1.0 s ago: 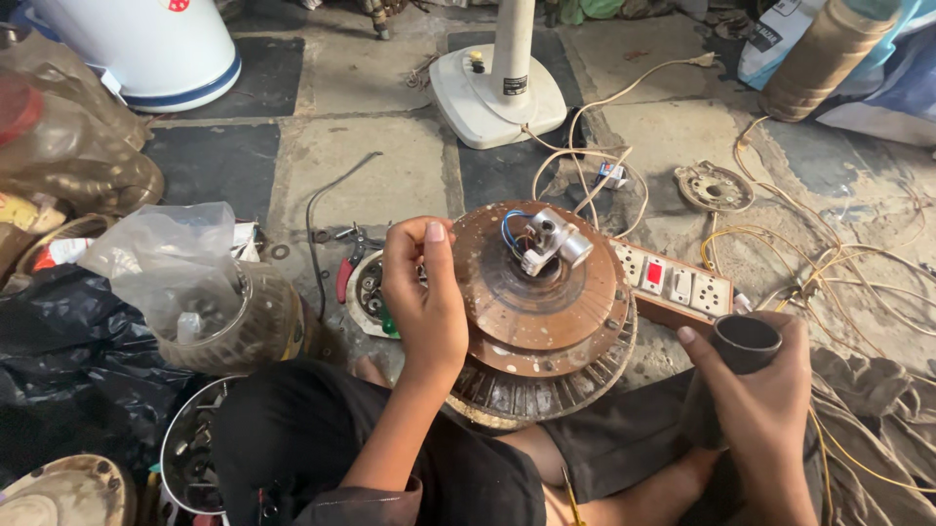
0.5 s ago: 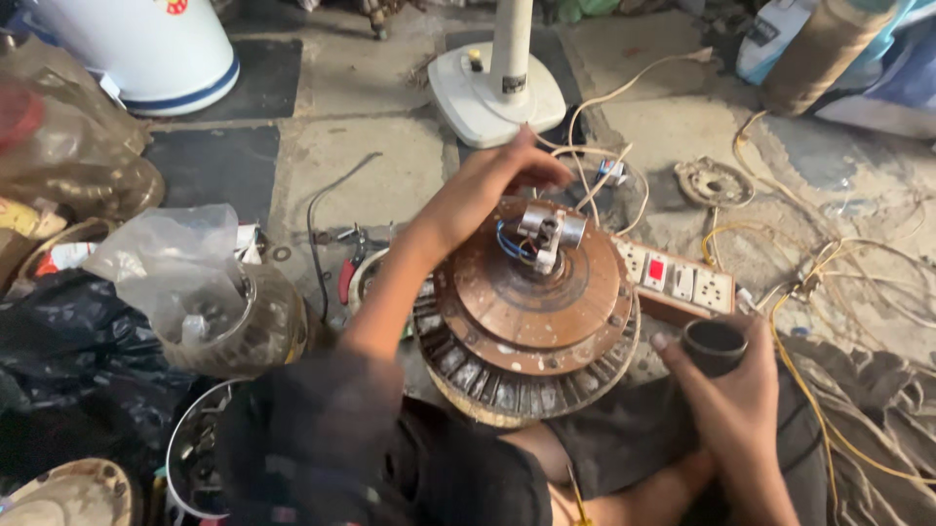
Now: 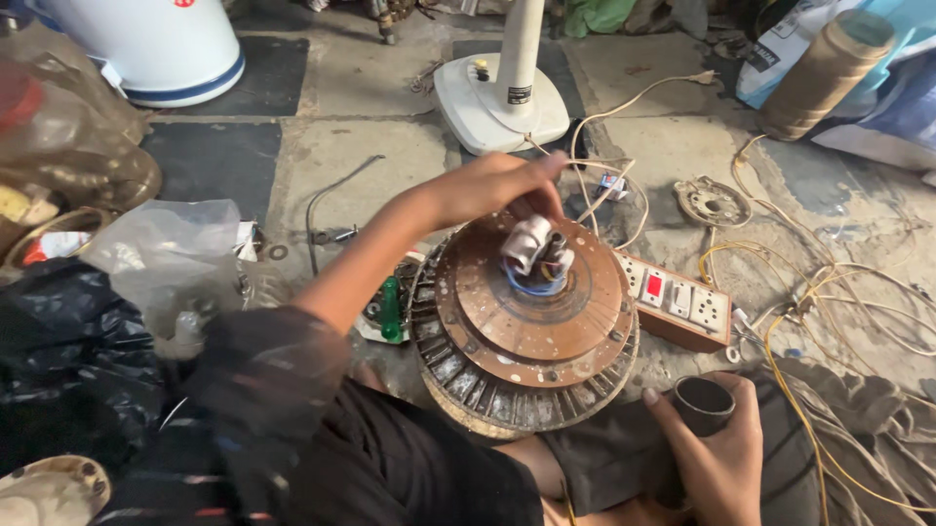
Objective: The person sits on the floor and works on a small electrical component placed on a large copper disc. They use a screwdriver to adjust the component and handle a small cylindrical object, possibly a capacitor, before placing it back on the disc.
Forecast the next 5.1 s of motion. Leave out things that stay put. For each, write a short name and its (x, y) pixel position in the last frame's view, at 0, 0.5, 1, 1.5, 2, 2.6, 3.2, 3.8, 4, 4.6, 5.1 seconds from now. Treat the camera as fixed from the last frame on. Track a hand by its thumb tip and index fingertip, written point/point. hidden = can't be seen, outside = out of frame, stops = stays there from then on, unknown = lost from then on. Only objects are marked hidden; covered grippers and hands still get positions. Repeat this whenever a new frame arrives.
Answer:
dark metal pipe: (699, 419) (695, 428) (710, 432) (711, 431) (711, 427) (701, 429) (703, 431) (708, 433) (735, 393) (651, 356) (662, 362)
silver capacitor and shaft assembly: (535, 250) (571, 281) (571, 281) (571, 281) (571, 281) (571, 255) (541, 248) (554, 275) (554, 275) (554, 275) (560, 264)
left hand: (560, 160)/(557, 220) (347, 148)/(386, 184) (415, 143)/(448, 175) (458, 150)/(485, 176) (495, 141)/(515, 171) (641, 157)/(612, 260) (579, 152)/(580, 212) (512, 158)/(514, 201) (502, 175)/(510, 203) (425, 172)/(458, 179) (424, 175)/(458, 184)
right hand: (651, 398)/(696, 385) (654, 403)/(696, 391) (668, 406)/(707, 398) (671, 407)/(708, 400) (671, 405)/(708, 397) (663, 409)/(698, 400) (665, 411)/(699, 403) (669, 411)/(701, 404) (692, 369)/(721, 364) (626, 352)/(653, 320) (576, 297)/(590, 252)

